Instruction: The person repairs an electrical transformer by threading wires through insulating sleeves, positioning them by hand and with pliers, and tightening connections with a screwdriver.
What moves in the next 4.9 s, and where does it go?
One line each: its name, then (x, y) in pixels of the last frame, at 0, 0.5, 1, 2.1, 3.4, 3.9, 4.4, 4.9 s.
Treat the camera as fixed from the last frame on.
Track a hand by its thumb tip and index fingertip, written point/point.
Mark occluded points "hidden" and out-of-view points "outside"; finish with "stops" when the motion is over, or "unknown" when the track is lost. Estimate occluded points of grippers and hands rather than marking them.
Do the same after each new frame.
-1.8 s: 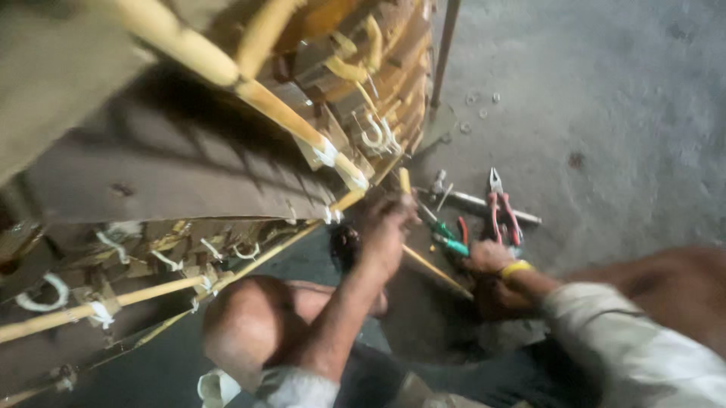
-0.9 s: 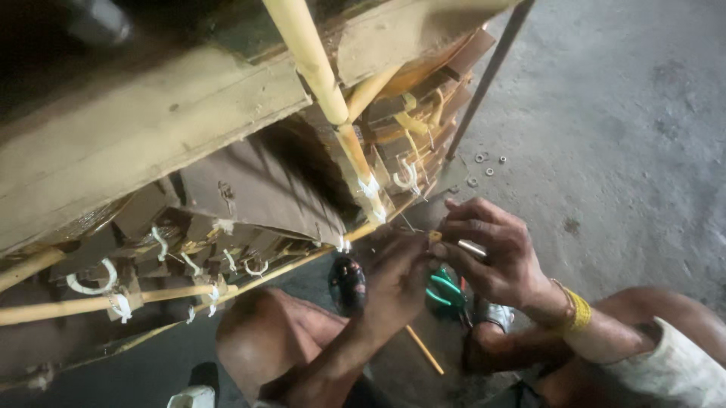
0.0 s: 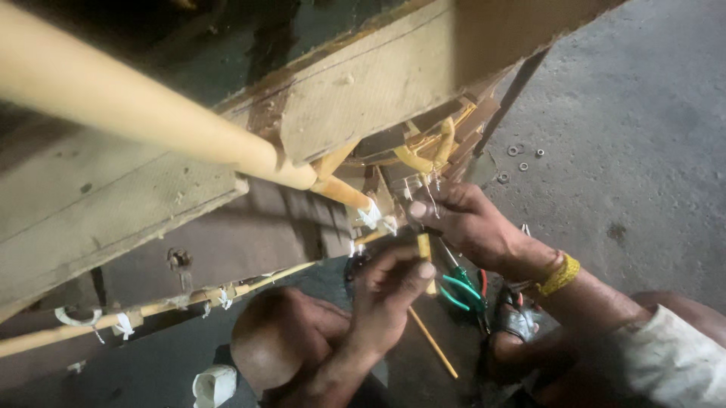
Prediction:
short yellow insulating sleeve: (427, 261) (426, 256) (411, 234) (413, 207) (412, 191) (403, 176) (394, 180) (395, 181)
left hand: (427, 267)/(428, 255) (426, 264)/(427, 252) (405, 236)/(412, 226) (412, 209)/(406, 198) (403, 190)/(413, 186) (396, 183)/(417, 175) (384, 175)/(404, 175) (392, 206)/(403, 196)
right hand: (416, 206)/(406, 222) (419, 212)/(404, 219) (417, 188)/(413, 209) (416, 175)/(417, 168) (438, 162)/(420, 174) (436, 213)/(417, 200) (424, 219)/(411, 220) (412, 215)/(405, 222)

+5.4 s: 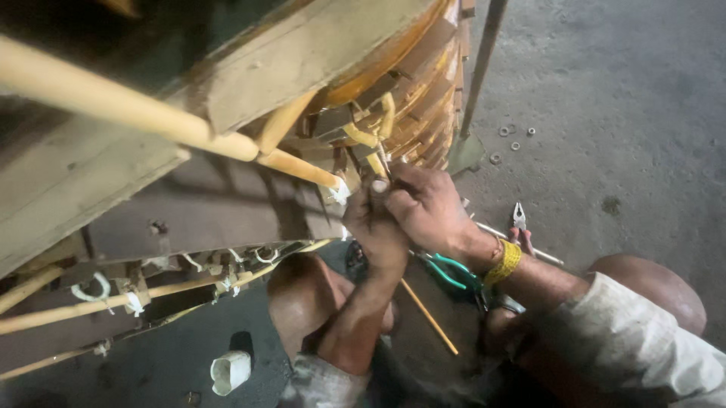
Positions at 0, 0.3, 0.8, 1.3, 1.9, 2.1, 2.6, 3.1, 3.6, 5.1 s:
left hand: (375, 182)/(385, 176) (368, 176)/(376, 173) (369, 168)/(386, 171) (384, 174)/(387, 167) (383, 184)/(399, 177) (385, 188)/(403, 179) (394, 190)/(408, 189) (388, 193)/(402, 180) (397, 189)/(404, 190) (403, 155)/(415, 152)
right hand: (395, 194)/(384, 180) (390, 188)/(384, 183) (409, 184)/(390, 167) (425, 174)/(419, 169) (382, 170)/(394, 144) (389, 167)/(389, 148) (401, 181)/(392, 163) (396, 179)/(394, 170) (383, 166)/(402, 160) (423, 185)/(428, 188)

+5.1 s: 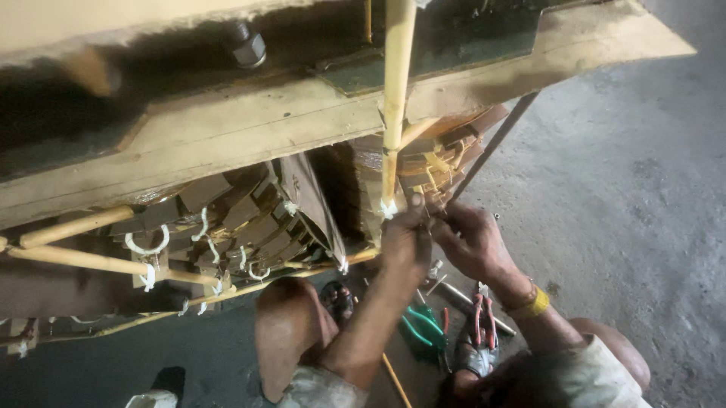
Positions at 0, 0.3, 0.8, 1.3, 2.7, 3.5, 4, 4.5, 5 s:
long yellow insulating sleeve: (398, 385) (398, 385) (398, 385) (398, 385) (398, 385) (398, 385) (398, 385) (393, 370) (428, 325)
left hand: (419, 200)/(428, 200) (417, 207)/(428, 210) (409, 205)/(419, 200) (405, 193)/(407, 192) (412, 241)/(421, 231) (417, 235)/(414, 194) (406, 245)/(407, 211) (413, 253)/(409, 236) (423, 250)/(421, 237)
right hand: (438, 224)/(438, 228) (473, 198)/(460, 200) (445, 182)/(429, 182) (432, 181)/(429, 182) (428, 202)/(430, 162) (438, 184)/(424, 194) (439, 195)/(435, 195) (376, 344)/(383, 337) (436, 309)/(432, 299)

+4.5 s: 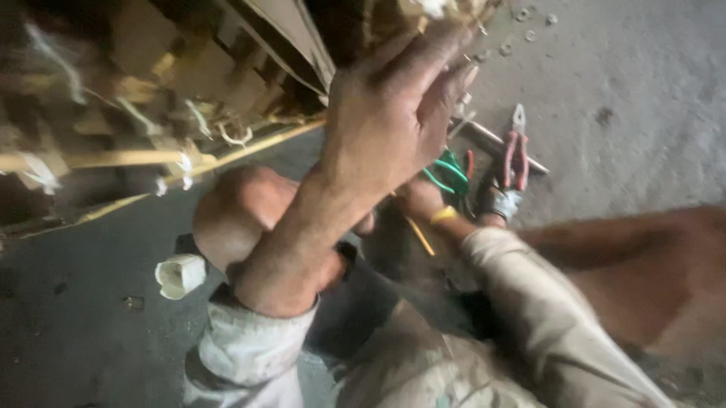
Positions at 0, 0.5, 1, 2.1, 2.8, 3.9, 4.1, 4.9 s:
long yellow insulating sleeve: (415, 229) (469, 192) (560, 145) (629, 110) (609, 91) (524, 83) (466, 109) (417, 109)
left hand: (462, 80)/(460, 43) (493, 70)/(490, 40) (633, 131)/(688, 94) (515, 37)/(524, 22) (522, 22)/(532, 5) (562, 74)/(585, 45) (556, 82)/(572, 71) (549, 98)/(536, 102)
right hand: (395, 198)/(403, 190) (475, 163)/(470, 149) (540, 139)/(569, 82) outside outside outside/(604, 6) (678, 24)/(594, 45) (675, 27)/(605, 59)

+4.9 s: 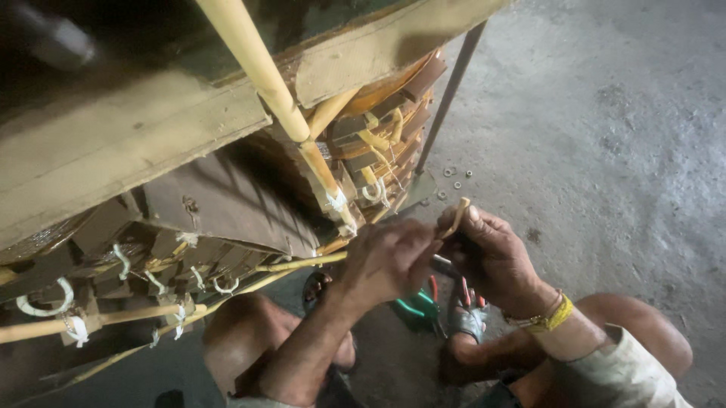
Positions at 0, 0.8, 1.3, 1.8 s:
long yellow insulating sleeve: (363, 256) (450, 174) (425, 159) (412, 167)
left hand: (433, 245)/(427, 248) (440, 205)/(441, 218) (431, 194)/(439, 180) (414, 186)/(430, 186)
right hand: (472, 210)/(449, 226) (470, 167)/(446, 178) (425, 173)/(416, 170) (424, 153)/(407, 173)

